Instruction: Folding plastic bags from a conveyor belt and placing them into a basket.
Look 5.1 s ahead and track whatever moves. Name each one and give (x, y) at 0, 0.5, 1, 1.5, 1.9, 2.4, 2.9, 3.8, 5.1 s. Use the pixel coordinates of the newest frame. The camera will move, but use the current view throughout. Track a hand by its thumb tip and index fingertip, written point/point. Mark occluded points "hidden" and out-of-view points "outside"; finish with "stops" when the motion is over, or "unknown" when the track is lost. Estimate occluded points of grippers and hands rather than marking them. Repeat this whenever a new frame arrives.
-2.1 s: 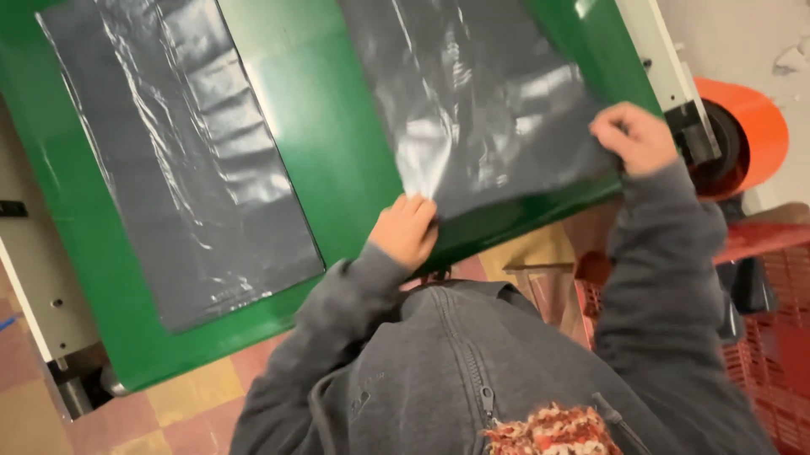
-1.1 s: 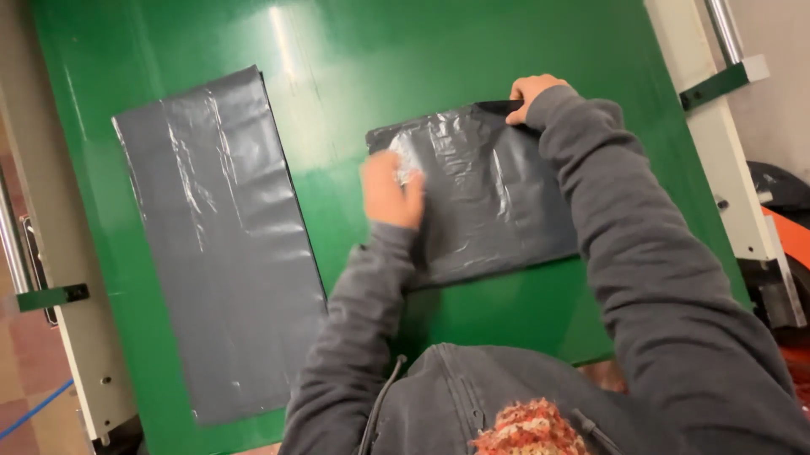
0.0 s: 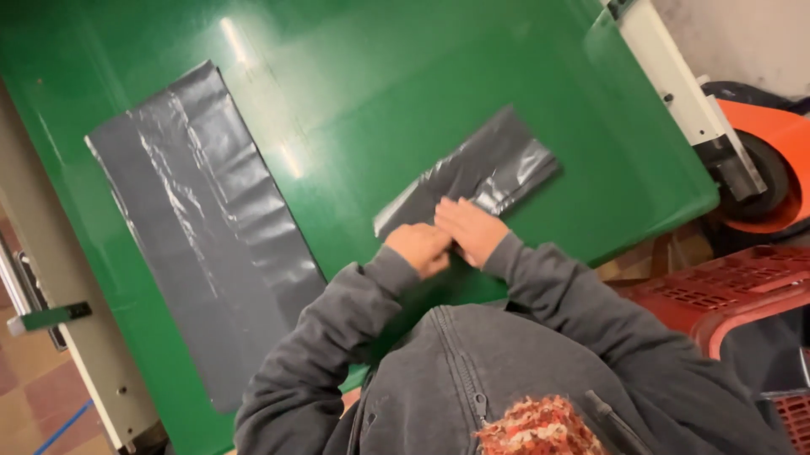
dark gray plastic bag: (471, 181) (511, 192) (491, 192) (491, 192) (491, 192) (491, 192) (491, 192) (491, 192) hidden
dark gray plastic bag: (206, 227) (206, 227) (206, 250) (195, 235) (260, 252) (278, 231) (257, 232) (292, 275) (500, 205)
left hand: (441, 246)/(439, 238) (475, 182)/(459, 182) (329, 338)/(283, 304) (270, 353)/(258, 344) (206, 397)/(196, 386) (166, 209)/(156, 210) (159, 233)/(208, 226) (263, 317)/(273, 315) (478, 187)/(453, 180)
right hand: (461, 244)/(441, 216) (536, 208)/(523, 204) (409, 288)/(392, 260) (307, 327)/(274, 313) (377, 301)/(368, 286) (289, 163)/(291, 132) (265, 178)/(260, 166) (288, 342)/(270, 331) (508, 206)/(546, 168)

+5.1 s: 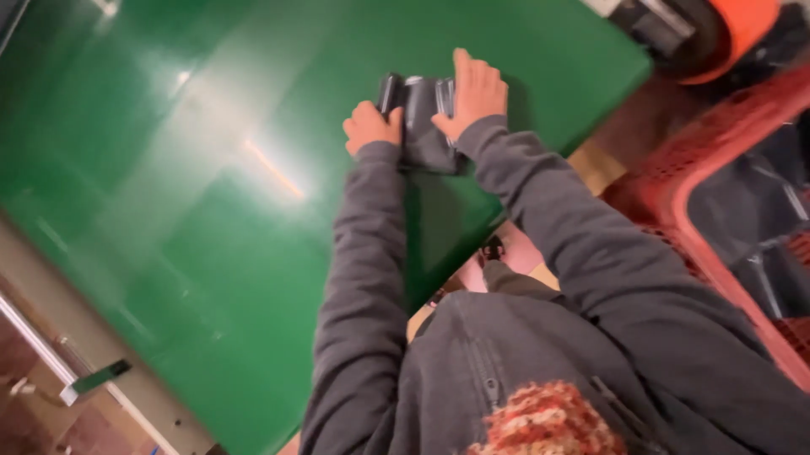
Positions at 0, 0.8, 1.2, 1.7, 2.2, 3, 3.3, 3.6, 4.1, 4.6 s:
dark gray plastic bag: (424, 123) (785, 301) (767, 273) (767, 273) (767, 273) (767, 273) (767, 273) hidden hidden hidden
dark gray plastic bag: hidden hidden hidden (277, 27) (277, 27) (347, 135) (344, 173) (377, 209) (372, 175) (366, 183)
left hand: (399, 112)/(371, 116) (602, 202)/(605, 174) (562, 213)/(565, 187) (456, 256)/(450, 235) (448, 258)/(423, 233) (446, 262)/(411, 232) (403, 287)/(400, 277) (317, 246)/(317, 240) (269, 180)/(259, 177) (298, 187)/(345, 155)
right hand: (431, 120)/(453, 62) (793, 313)/(800, 302) (774, 294)/(792, 294) (683, 295)/(696, 254) unknown

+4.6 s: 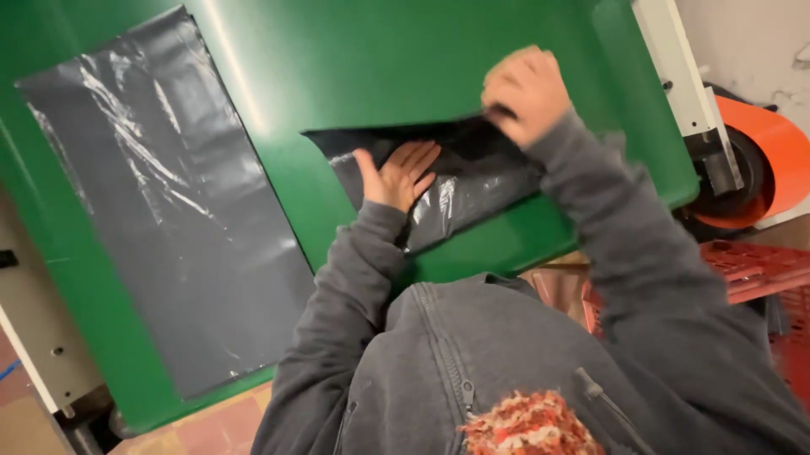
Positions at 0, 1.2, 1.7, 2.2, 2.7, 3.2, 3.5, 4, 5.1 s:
dark gray plastic bag: (449, 177) (470, 201) (461, 229) stops
dark gray plastic bag: (167, 209) (167, 209) (167, 209) (136, 239) (194, 256) (252, 207) (242, 197) (240, 197) (280, 270)
left hand: (366, 149)/(421, 139) (431, 181)/(445, 203) (356, 266)/(327, 241) (253, 347)/(237, 337) (220, 407)/(211, 389) (134, 181)/(121, 176) (128, 166)/(97, 158) (172, 193)/(213, 187) (262, 287)/(272, 280)
right hand: (489, 112)/(491, 102) (484, 222)/(475, 217) (506, 229)/(507, 220) (254, 348)/(228, 308) (324, 338)/(319, 330) (270, 132)/(273, 117) (253, 129)/(257, 99) (244, 135)/(239, 120) (319, 309)/(291, 303)

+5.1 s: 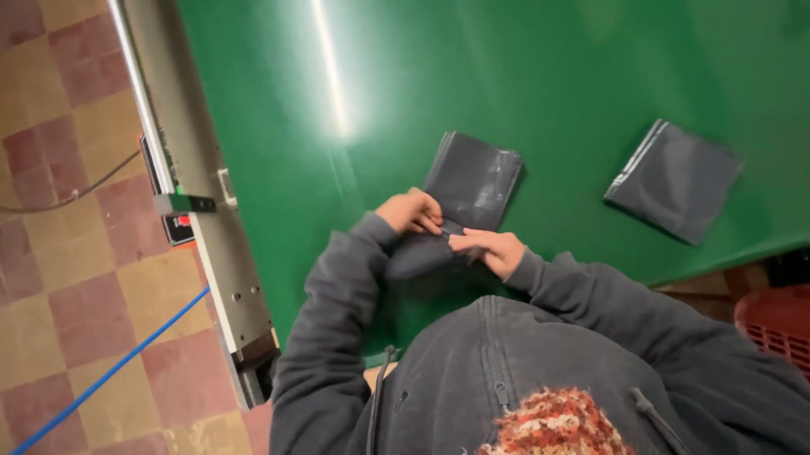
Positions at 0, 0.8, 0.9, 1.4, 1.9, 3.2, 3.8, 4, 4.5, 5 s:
dark gray plastic bag: (462, 202) (690, 178) (706, 182) (710, 176) outside outside hidden hidden hidden hidden
dark gray plastic bag: hidden hidden hidden hidden hidden (750, 74) (677, 165) (670, 173) (670, 215) (615, 191)
left hand: (438, 220)/(441, 219) (654, 166)/(629, 159) (669, 164)/(644, 156) (676, 164)/(649, 144) (787, 218)/(791, 204) (716, 333)/(715, 302) (662, 327)/(662, 278) (678, 317)/(662, 276) (595, 270)/(588, 263) (525, 156)/(508, 150)
right hand: (481, 253)/(458, 241) (712, 180)/(754, 165) (737, 180)/(771, 165) (728, 178)/(762, 160) outside outside (745, 231)/(797, 217) (766, 211)/(784, 202) outside/(787, 208) (655, 119)/(681, 85)

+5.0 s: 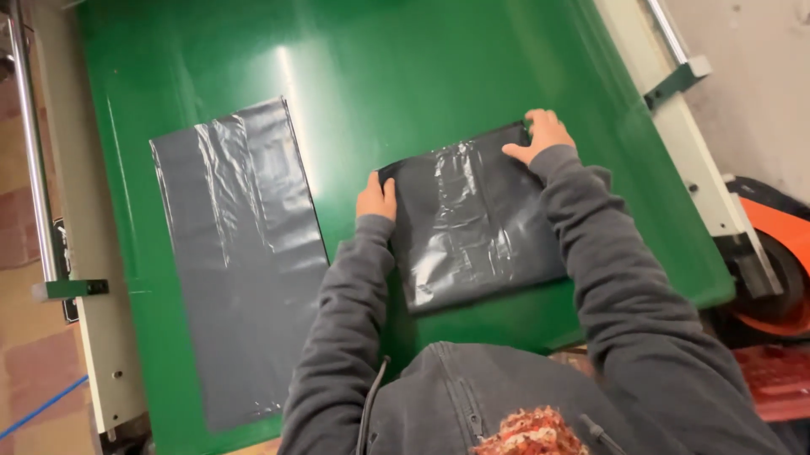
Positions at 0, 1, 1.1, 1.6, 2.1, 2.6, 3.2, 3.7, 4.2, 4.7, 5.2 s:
dark gray plastic bag: (475, 217) (484, 228) (488, 226) (512, 248) (490, 241) stops
dark gray plastic bag: (240, 263) (240, 263) (240, 263) (240, 263) (240, 263) (190, 288) (243, 293) (294, 231) (280, 224) (260, 262) (302, 273)
left hand: (392, 179)/(378, 172) (416, 256)/(402, 233) (441, 283)/(426, 256) (474, 226)/(476, 252) (464, 254)/(447, 238) (289, 393)/(263, 352) (233, 414)/(225, 400) (209, 189)/(204, 189) (246, 203)/(242, 197) (167, 273)/(188, 252) (280, 310)/(288, 308)
right hand: (507, 149)/(529, 119) (562, 240)/(556, 231) (556, 243)/(549, 230) (513, 293)/(500, 286) (562, 286)/(563, 274) (317, 328)/(302, 303) (372, 347)/(368, 338) (355, 170)/(360, 160) (326, 168)/(328, 152) (328, 270)/(314, 265) (310, 327)/(293, 319)

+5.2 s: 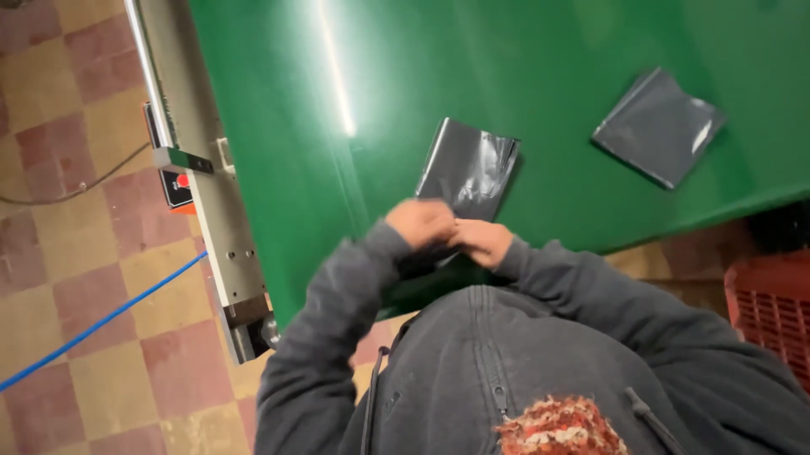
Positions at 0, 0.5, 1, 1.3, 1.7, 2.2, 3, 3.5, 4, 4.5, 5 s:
dark gray plastic bag: (462, 183) (472, 183) (541, 168) (659, 146) (641, 147) outside outside stops
dark gray plastic bag: hidden hidden hidden hidden hidden hidden hidden outside outside (649, 118) (645, 129)
left hand: (440, 222)/(444, 222) (454, 165)/(437, 161) (530, 155)/(520, 153) (642, 104)/(625, 103) (644, 115)/(612, 102) outside (770, 273)/(784, 259) (702, 279)/(710, 269) (669, 293)/(662, 256) (628, 300)/(632, 246) (627, 273)/(619, 256)
right hand: (465, 243)/(450, 234) (497, 193)/(501, 200) (565, 188)/(590, 163) (685, 149)/(712, 128) (677, 149)/(725, 116) outside outside (806, 432)/outside unknown

